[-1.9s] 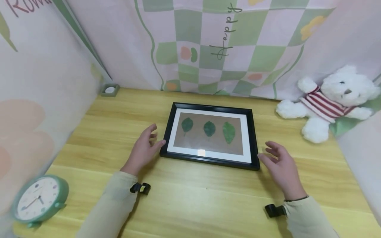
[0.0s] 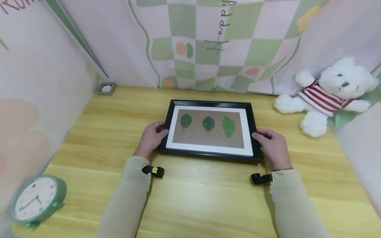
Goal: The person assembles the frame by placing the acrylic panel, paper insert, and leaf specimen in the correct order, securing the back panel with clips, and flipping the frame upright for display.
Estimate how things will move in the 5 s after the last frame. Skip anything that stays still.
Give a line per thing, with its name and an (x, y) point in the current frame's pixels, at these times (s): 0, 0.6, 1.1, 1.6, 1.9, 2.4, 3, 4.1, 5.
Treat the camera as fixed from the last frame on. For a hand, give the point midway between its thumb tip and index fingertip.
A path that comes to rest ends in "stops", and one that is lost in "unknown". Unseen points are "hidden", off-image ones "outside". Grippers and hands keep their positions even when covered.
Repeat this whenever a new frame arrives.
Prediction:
black picture frame with leaves: (209, 129) (213, 126) (217, 124) (218, 121) (219, 119) (218, 116) (215, 114) (217, 116) (227, 112)
left hand: (175, 125) (176, 124) (177, 124) (180, 125) (181, 124) (176, 119) (170, 114) (172, 119) (186, 127)
right hand: (262, 131) (268, 127) (278, 122) (279, 121) (279, 119) (279, 120) (273, 122) (273, 122) (261, 121)

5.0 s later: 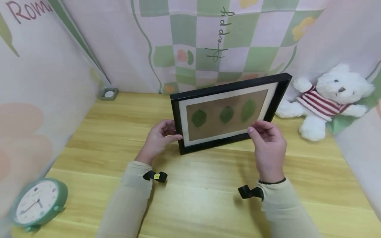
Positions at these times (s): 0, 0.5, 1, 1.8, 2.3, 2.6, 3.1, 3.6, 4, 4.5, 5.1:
black picture frame with leaves: (227, 116) (236, 113) (245, 111) (245, 109) (242, 108) (236, 109) (230, 114) (226, 118) (221, 120) stops
left hand: (187, 131) (199, 135) (211, 141) (216, 145) (213, 144) (208, 137) (197, 111) (201, 91) (196, 83) (195, 87) (193, 87)
right hand: (260, 124) (226, 126) (212, 129) (216, 132) (221, 139) (225, 144) (238, 152) (249, 157) (261, 156) (268, 161) (264, 162)

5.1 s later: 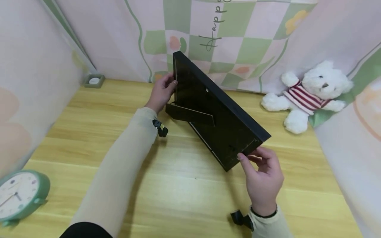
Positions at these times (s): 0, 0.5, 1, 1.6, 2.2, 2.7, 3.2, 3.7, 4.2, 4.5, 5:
black picture frame with leaves: (213, 110) (217, 111) (212, 118) (202, 133) (200, 136) (202, 137) (198, 135) (203, 134) stops
left hand: (185, 77) (179, 84) (169, 96) (163, 117) (164, 124) (166, 124) (164, 118) (168, 117) stops
right hand: (253, 152) (272, 133) (273, 118) (258, 126) (251, 128) (252, 133) (247, 137) (251, 132) stops

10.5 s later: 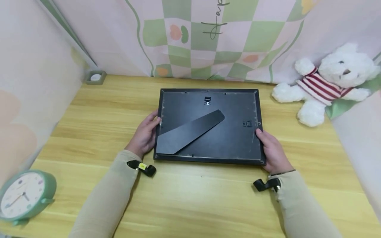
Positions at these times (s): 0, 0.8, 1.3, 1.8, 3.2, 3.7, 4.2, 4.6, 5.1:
left hand: (169, 113) (170, 117) (171, 119) (172, 119) (165, 114) (166, 113) (166, 113) (171, 118) (175, 123)

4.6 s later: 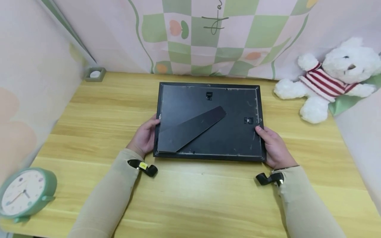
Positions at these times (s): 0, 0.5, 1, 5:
left hand: (171, 116) (176, 121) (174, 120) (184, 126)
right hand: (261, 126) (262, 125) (273, 124) unknown

